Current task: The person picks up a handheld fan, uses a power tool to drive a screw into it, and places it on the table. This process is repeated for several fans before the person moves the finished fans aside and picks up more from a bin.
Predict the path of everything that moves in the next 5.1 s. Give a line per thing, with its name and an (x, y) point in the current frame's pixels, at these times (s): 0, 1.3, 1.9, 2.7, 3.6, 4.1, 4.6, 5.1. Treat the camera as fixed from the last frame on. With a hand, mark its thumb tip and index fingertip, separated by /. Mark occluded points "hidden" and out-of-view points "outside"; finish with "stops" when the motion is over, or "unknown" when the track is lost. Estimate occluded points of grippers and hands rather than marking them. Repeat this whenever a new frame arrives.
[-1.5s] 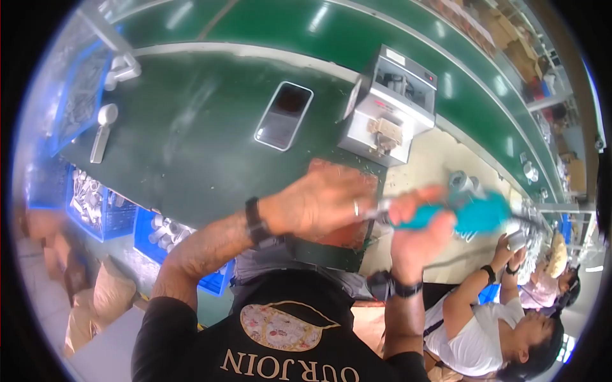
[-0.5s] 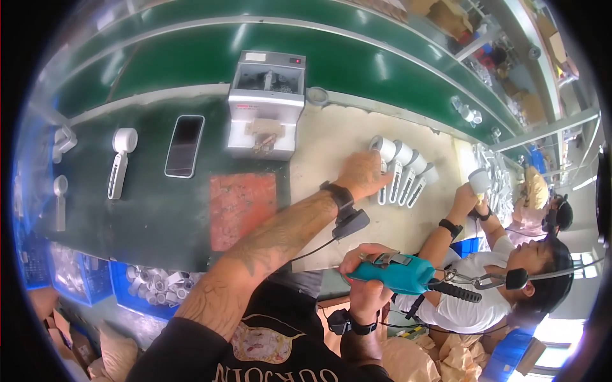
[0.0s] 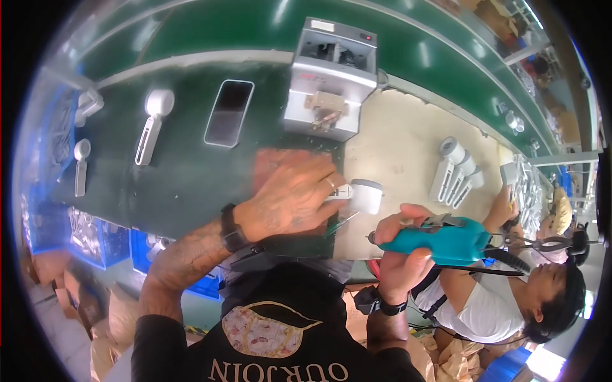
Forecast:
teal electric screwdriver: (440, 241) (407, 194) (408, 193) (385, 73) (402, 147) (393, 140) (377, 77) (410, 176)
white handheld fan: (344, 193) (319, 203) (320, 202) (316, 187) (319, 188) (318, 187) stops
left hand: (336, 201)/(339, 185) (320, 211)/(314, 188) (322, 214)/(314, 193) (326, 200)/(327, 172) (328, 203)/(325, 170) (325, 198)/(318, 172) (317, 188)/(319, 166) (318, 189)/(322, 165)
right hand: (424, 253)/(404, 201) (399, 207)/(364, 147) (387, 212)/(361, 147) (362, 65)/(344, 62) (377, 151)/(362, 131) (372, 139)/(357, 133) (348, 73)/(332, 74) (390, 184)/(368, 145)

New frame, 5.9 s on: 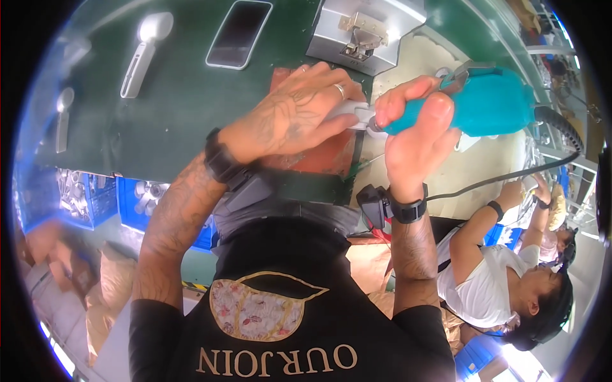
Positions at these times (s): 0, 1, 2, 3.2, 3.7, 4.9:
teal electric screwdriver: (461, 107) (479, 224) (511, 141) (457, 83) (457, 66) (459, 104)
white handheld fan: (347, 113) (122, 31) stops
white handheld fan: hidden (461, 109) (366, 122) (347, 117) (349, 113) (347, 111)
left hand: (347, 121)/(354, 99) (408, 94)/(393, 77) (346, 124)/(349, 105) (349, 134)/(352, 101) (349, 132)/(351, 97) (341, 120)/(348, 94)
right hand: (442, 102)/(405, 92) (468, 241)/(447, 184) (512, 141)/(459, 81) (434, 75)/(405, 63) (438, 50)/(407, 45) (433, 101)/(404, 84)

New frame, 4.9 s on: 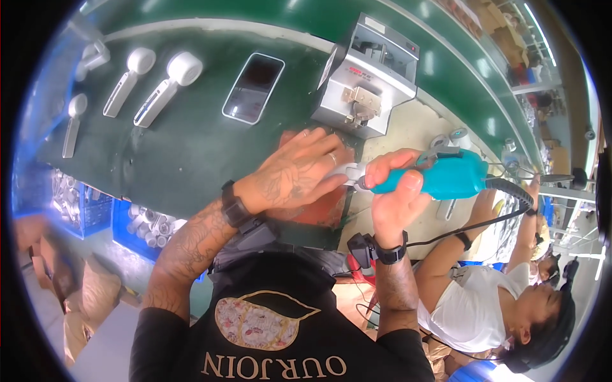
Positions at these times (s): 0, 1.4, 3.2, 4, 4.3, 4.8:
teal electric screwdriver: (435, 177) (442, 261) (441, 196) (457, 117) (435, 96) (444, 154)
white handheld fan: (344, 173) (161, 73) stops
white handheld fan: hidden (469, 184) (348, 194) (349, 184) (346, 176) (344, 175)
left hand: (338, 180)/(346, 157) (362, 148)/(358, 129) (342, 201)/(339, 184) (347, 192)/(344, 166) (346, 189)/(348, 161) (348, 189)/(347, 161)
right hand: (413, 177)/(393, 156) (426, 272)/(408, 229) (434, 206)/(398, 153) (446, 103)/(416, 84) (413, 82)/(392, 77) (426, 154)/(403, 126)

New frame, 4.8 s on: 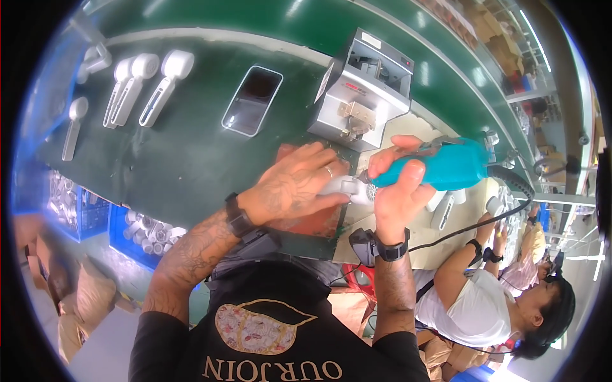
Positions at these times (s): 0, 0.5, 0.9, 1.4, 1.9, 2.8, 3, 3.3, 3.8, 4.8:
teal electric screwdriver: (435, 166) (425, 166) (439, 119) (448, 173) (430, 190) (448, 264) (430, 264) (428, 275) (430, 274) (426, 110)
white handheld fan: (340, 186) (342, 187) (340, 185) (343, 188) (343, 186) (190, 83) (173, 72) (171, 83) stops
white handheld fan: (452, 165) (452, 165) (452, 165) (452, 165) (452, 165) (452, 165) (452, 165) (452, 165) (440, 153) (342, 184)
left hand: (343, 200)/(342, 173) (344, 202)/(341, 174) (338, 194)/(338, 172) (338, 190)/(342, 171) (337, 192)/(342, 171) (185, 103)/(191, 81) (210, 92)/(210, 71) (440, 184)/(437, 162) (438, 160)/(430, 149) (338, 198)/(344, 172)
right hand: (418, 166)/(397, 140) (406, 160)/(386, 156) (420, 107)/(400, 96) (431, 165)/(404, 141) (409, 192)/(391, 169) (451, 281)/(426, 237) (421, 277)/(404, 233) (413, 290)/(402, 244) (415, 281)/(411, 248) (406, 96)/(390, 91)

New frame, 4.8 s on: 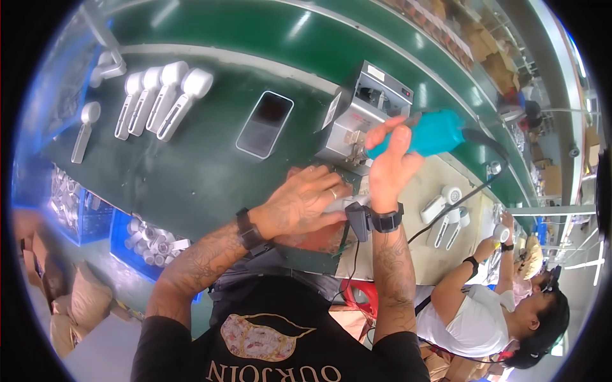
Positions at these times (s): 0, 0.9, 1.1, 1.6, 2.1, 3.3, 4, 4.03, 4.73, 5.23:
teal electric screwdriver: (421, 137) (418, 184) (415, 185) (421, 140) (429, 206) (450, 267) (402, 238) (403, 239) (408, 243) (438, 281)
white handheld fan: (344, 203) (342, 205) (342, 205) (345, 203) (344, 204) (266, 150) (186, 108) (186, 108) (201, 106) (202, 109)
left hand: (341, 216)/(346, 192) (341, 216)/(344, 192) (342, 214)/(345, 190) (337, 213)/(348, 191) (338, 211)/(343, 191) (255, 165)/(252, 145) (194, 117)/(189, 105) (185, 118)/(180, 106) (202, 111)/(195, 92) (427, 195)/(424, 180)
right hand: (404, 124)/(389, 119) (399, 183)/(381, 175) (398, 182)/(381, 176) (405, 128)/(388, 121) (416, 209)/(395, 181) (444, 274)/(420, 237) (393, 251)/(388, 227) (386, 246)/(384, 223) (388, 251)/(389, 227) (429, 288)/(414, 256)

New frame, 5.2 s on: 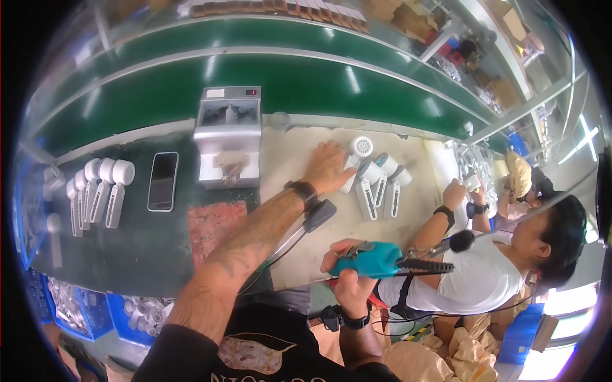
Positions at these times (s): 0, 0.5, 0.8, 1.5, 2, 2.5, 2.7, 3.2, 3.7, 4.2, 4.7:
teal electric screwdriver: (368, 261) (369, 235) (366, 236) (336, 219) (269, 143) (251, 127) (275, 165) (270, 173) (271, 145) (266, 143) (279, 197)
white handheld fan: (355, 160) (350, 157) (338, 166) (208, 226) (189, 229) (190, 222) (190, 225) (190, 225) (187, 228) (179, 231) (189, 231)
left hand: (350, 171)/(342, 158) (347, 165)/(337, 150) (341, 174)/(334, 162) (246, 234)/(243, 218) (248, 230)/(243, 214) (249, 235)/(244, 209) (250, 235)/(243, 208) (251, 236)/(241, 214) (248, 234)/(241, 210) (238, 229)/(237, 207) (241, 230)/(244, 207)
right hand: (348, 275)/(335, 244) (347, 247)/(341, 223) (346, 247)/(339, 222) (314, 228)/(303, 202) (244, 150)/(243, 137) (231, 135)/(228, 136) (247, 169)/(246, 159) (246, 184)/(247, 181) (239, 145)/(239, 145) (244, 146)/(242, 147) (254, 208)/(254, 189)

